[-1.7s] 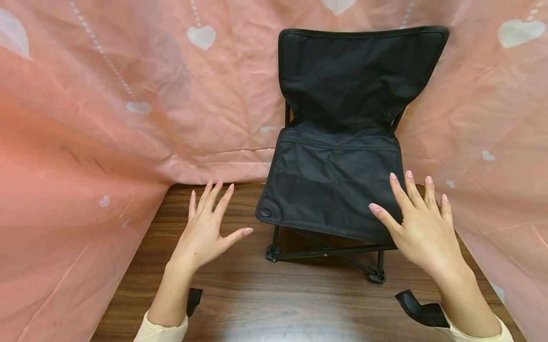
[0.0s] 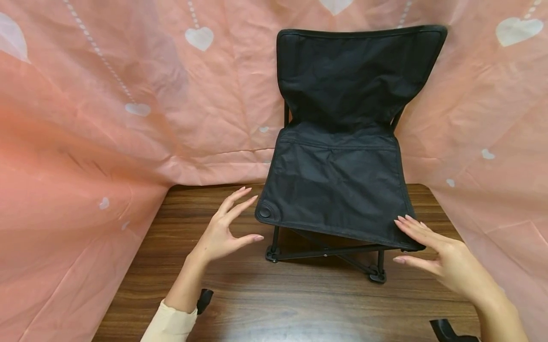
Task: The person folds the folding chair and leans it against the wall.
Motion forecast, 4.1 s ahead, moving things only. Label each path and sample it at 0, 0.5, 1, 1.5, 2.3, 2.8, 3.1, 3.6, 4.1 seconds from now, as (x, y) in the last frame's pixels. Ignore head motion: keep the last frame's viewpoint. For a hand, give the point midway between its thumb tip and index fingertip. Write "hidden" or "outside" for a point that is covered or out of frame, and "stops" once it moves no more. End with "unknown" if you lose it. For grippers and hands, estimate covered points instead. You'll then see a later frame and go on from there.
black folding chair: (337, 148) (337, 148) (337, 148) (334, 149) (323, 151) (314, 154) (306, 155) (301, 157) (301, 158)
left hand: (264, 219) (281, 223) (283, 226) (282, 229) (273, 237) (265, 243) (258, 249) (254, 257) (248, 250)
right hand: (404, 244) (401, 245) (402, 247) (400, 248) (393, 249) (386, 251) (380, 252) stops

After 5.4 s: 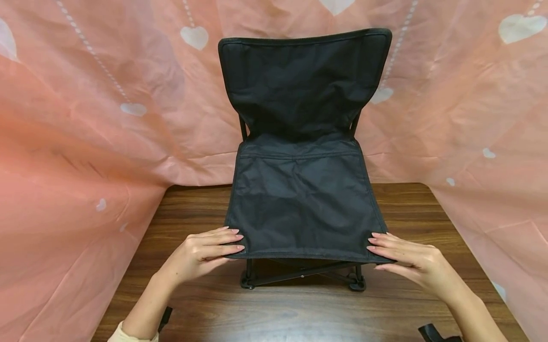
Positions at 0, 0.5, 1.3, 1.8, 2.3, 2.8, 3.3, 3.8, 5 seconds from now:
left hand: (242, 253) (243, 255) (241, 252) (242, 250) (244, 248) (243, 247) (243, 245) (246, 240) (266, 217)
right hand: (381, 262) (382, 260) (379, 259) (378, 256) (378, 255) (374, 252) (373, 251) (371, 247) (347, 220)

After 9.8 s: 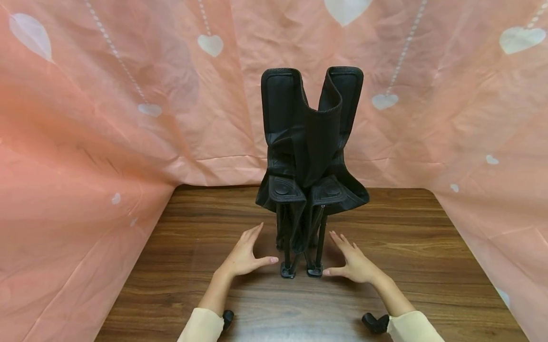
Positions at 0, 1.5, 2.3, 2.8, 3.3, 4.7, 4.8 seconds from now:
black folding chair: (307, 170) (307, 170) (307, 170) (307, 169) (305, 164) (298, 146) (298, 146)
left hand: (275, 240) (290, 257) unknown
right hand: (333, 251) (315, 255) (316, 256) (315, 254) (313, 249) (310, 226) (309, 225)

